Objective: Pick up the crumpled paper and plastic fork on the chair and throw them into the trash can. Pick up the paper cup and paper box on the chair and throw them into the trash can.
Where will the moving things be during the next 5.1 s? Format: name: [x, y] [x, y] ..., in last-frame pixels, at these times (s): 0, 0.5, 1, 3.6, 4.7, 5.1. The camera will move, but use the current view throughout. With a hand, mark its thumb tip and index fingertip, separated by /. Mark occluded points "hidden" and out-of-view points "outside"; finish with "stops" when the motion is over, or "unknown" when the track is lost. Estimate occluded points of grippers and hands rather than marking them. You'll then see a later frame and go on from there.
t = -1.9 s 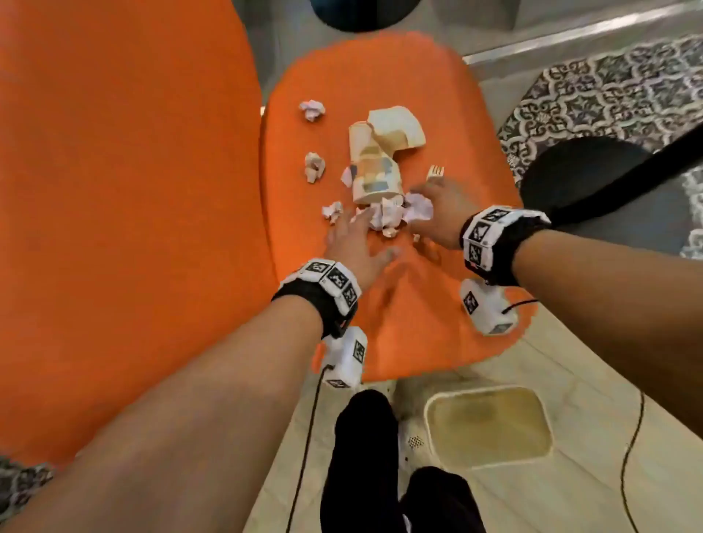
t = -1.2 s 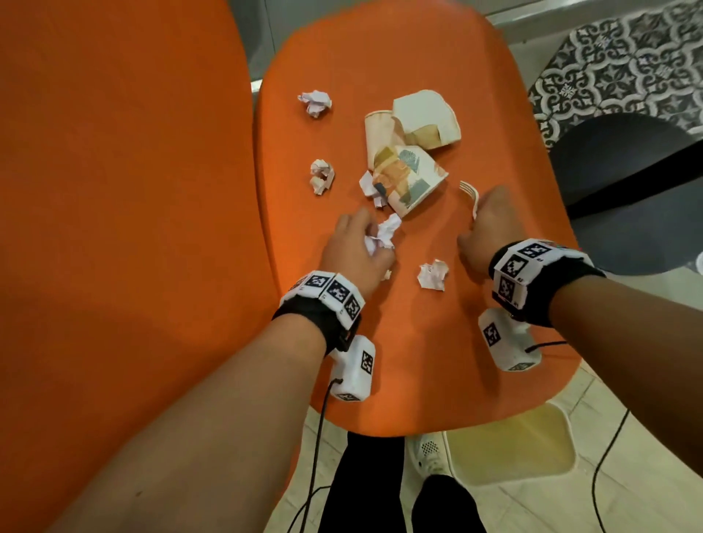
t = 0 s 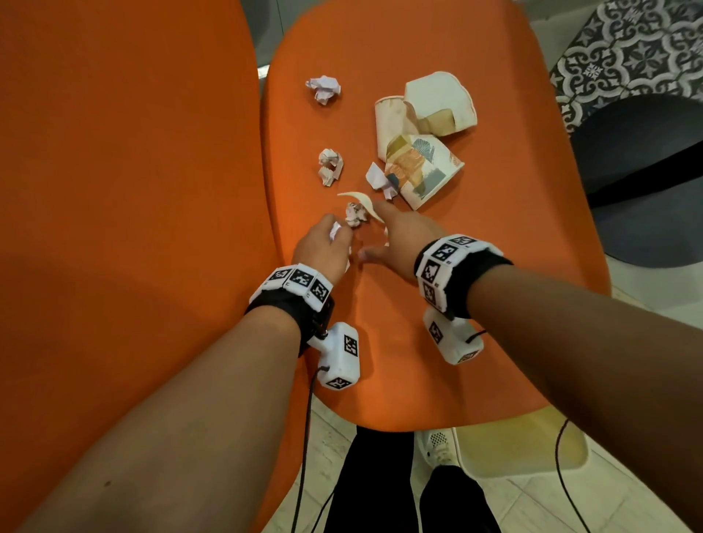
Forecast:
plastic fork: [365, 203] [412, 174] [489, 190] hidden hidden hidden
patterned crushed paper cup: [423, 169] [423, 169] [423, 169] [423, 169] [445, 126] [449, 208]
beige flattened paper cup: [393, 119] [393, 119] [393, 119] [393, 119] [393, 119] [398, 150]
off-white crumpled paper ball: [331, 166] [331, 166] [331, 166] [331, 166] [384, 185] hidden
white crumpled paper wad: [335, 231] [350, 203] [412, 213] hidden hidden hidden
white crumpled paper ball: [433, 234] [419, 208] [507, 260] hidden hidden hidden
left hand: [345, 227]/[348, 239] [379, 202]/[356, 194] [433, 206]/[423, 203] unknown
right hand: [360, 252]/[371, 212] [411, 222]/[417, 211] [464, 245]/[474, 237] unknown

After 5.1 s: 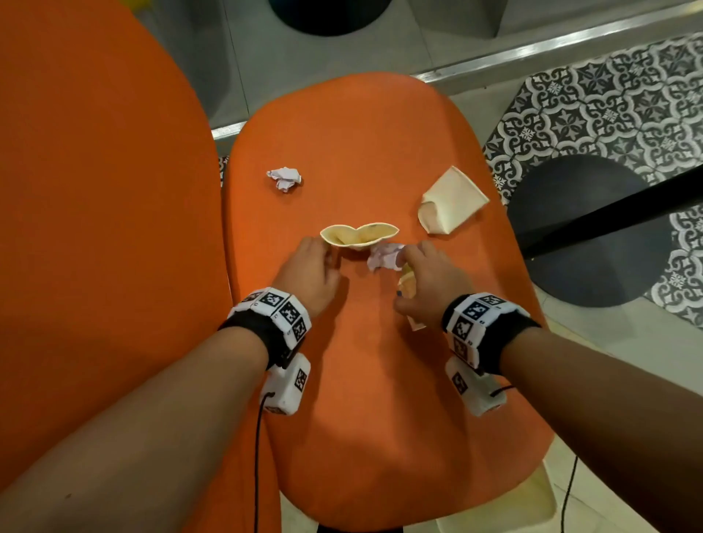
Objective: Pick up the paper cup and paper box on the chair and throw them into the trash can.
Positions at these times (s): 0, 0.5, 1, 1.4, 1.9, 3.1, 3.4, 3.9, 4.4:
patterned crushed paper cup: [409, 291] [454, 223] [434, 235] [383, 312] [405, 300] [426, 329] [421, 318] [429, 319] [548, 478]
beige flattened paper cup: [358, 235] [379, 202] [354, 207] [323, 186] [294, 192] [374, 360] [334, 346] [345, 352] outside
white crushed paper box: [451, 201] [447, 203] [440, 198] [376, 284] [409, 273] [444, 314] [437, 299] [444, 301] [565, 486]
small crumpled paper scrap: hidden hidden hidden [304, 298] [304, 298] [304, 298] [310, 298] [322, 298] [512, 508]
left hand: [332, 267]/[333, 261] [372, 202]/[363, 195] [360, 245]/[336, 211] [327, 212]/[296, 172] [301, 217]/[270, 187] [367, 329]/[339, 357] [338, 297]/[303, 287] [335, 306]/[322, 299] outside/[517, 524]
right hand: [396, 302]/[398, 266] [437, 231]/[448, 191] [417, 237]/[449, 197] [384, 315]/[383, 263] [402, 305]/[414, 271] [433, 353]/[455, 332] [428, 338]/[449, 317] [435, 343]/[454, 317] outside/[571, 505]

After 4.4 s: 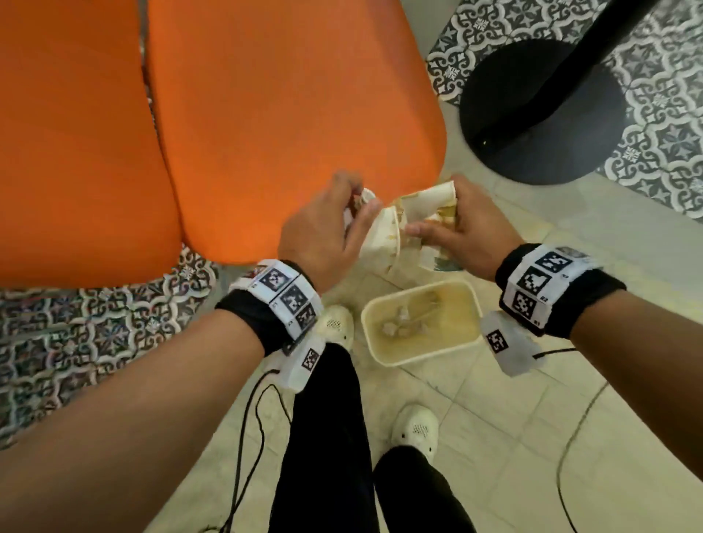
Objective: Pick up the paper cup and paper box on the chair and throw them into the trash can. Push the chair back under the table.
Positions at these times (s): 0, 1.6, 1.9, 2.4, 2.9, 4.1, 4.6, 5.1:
orange chair: [294, 99] [294, 99] [294, 99] [294, 99] [294, 99] [294, 99] [294, 99] outside
beige flattened paper cup: [380, 236] [391, 370] hidden hidden hidden hidden hidden hidden

